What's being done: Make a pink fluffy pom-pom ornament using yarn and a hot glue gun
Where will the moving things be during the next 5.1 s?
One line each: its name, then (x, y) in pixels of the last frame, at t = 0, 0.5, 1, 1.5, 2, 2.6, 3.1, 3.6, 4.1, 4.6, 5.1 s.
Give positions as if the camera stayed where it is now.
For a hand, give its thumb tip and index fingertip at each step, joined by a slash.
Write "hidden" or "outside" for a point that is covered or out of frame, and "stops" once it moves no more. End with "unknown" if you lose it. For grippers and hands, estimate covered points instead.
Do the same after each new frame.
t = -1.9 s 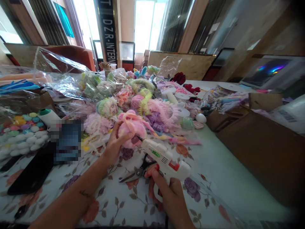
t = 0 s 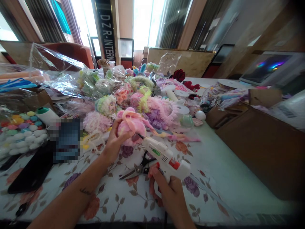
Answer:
white hot glue gun: (165, 158) (166, 159) (166, 159) (167, 159) (166, 159) (163, 160) (166, 159) (178, 162) (239, 146) stops
left hand: (133, 131)/(127, 121) (133, 131)/(126, 121) (133, 130)/(125, 122) (132, 130)/(125, 121) (132, 130)/(125, 121) (132, 131)/(125, 122) (131, 129)/(124, 121) (127, 124)/(120, 117) (129, 125)/(123, 119) (127, 124)/(120, 116) (133, 129)/(127, 120)
right hand: (149, 163)/(149, 176) (149, 162)/(150, 176) (149, 163)/(150, 177) (148, 163)/(150, 177) (149, 162)/(151, 176) (146, 165)/(147, 173) (149, 163)/(150, 174) (163, 166)/(157, 168) (227, 149)/(228, 154) (182, 156)/(178, 149) (136, 143)/(146, 120)

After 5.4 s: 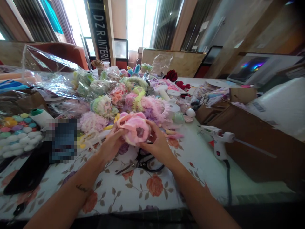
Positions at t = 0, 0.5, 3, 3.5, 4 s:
pink fluffy yarn ornament: (135, 128) (132, 131) (116, 121) (106, 118) hidden
right hand: (136, 142)/(143, 120) (139, 144)/(141, 119) (114, 141)/(106, 133) (166, 108)/(163, 98) (142, 140)/(149, 140)

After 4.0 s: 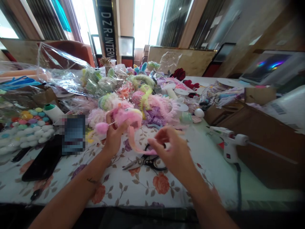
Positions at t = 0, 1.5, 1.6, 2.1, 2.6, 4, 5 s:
right hand: (150, 138)/(157, 138) (141, 131)/(139, 135) (141, 130)/(140, 135) (141, 130)/(144, 133) (145, 130)/(144, 132) (143, 131)/(148, 136) (141, 131)/(147, 127)

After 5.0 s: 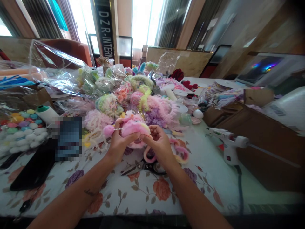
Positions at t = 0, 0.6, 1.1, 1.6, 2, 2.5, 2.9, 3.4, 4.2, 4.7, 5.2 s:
left hand: (139, 133)/(127, 120) (139, 132)/(128, 123) (138, 129)/(132, 120) stops

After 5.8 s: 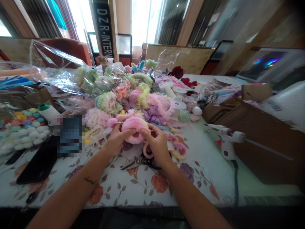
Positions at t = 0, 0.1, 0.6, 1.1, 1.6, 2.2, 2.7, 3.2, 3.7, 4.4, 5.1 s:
white hot glue gun: (227, 136) (227, 136) (227, 136) (227, 136) (227, 136) (227, 136) (227, 136) (227, 136) (227, 136) (234, 139) (162, 148)
pink fluffy yarn ornament: (134, 128) (134, 129) (135, 129) (135, 129) (133, 126) (134, 128) (130, 124) (137, 131) (133, 126) (130, 123) (131, 122)
left hand: (137, 128)/(133, 119) (137, 128)/(133, 119) (137, 132)/(133, 119) (137, 131)/(132, 119) (130, 121)/(128, 114) (134, 123)/(131, 115) (132, 122)/(128, 116) (136, 126)/(135, 117) (129, 122)/(128, 120) (128, 121)/(127, 117) (131, 121)/(125, 112)
right hand: (141, 128)/(140, 126) (140, 128)/(140, 126) (140, 131)/(142, 127) (140, 132)/(142, 127) (142, 126)/(144, 120) (147, 124)/(148, 129) (136, 119)/(136, 118) (133, 109)/(133, 108) (210, 131)/(208, 131) (212, 140)/(216, 147) (148, 153)/(146, 160)

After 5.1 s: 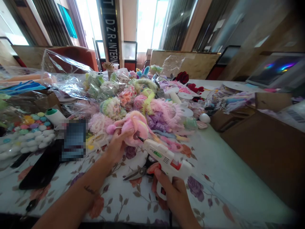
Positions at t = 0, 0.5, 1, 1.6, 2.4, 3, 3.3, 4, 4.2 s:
right hand: (153, 165)/(150, 171) (150, 164)/(151, 172) (151, 164)/(151, 174) (151, 164)/(153, 175) (152, 163)/(154, 176) (153, 163)/(154, 176) (153, 163)/(155, 178) (152, 161)/(154, 175) (153, 162)/(156, 184)

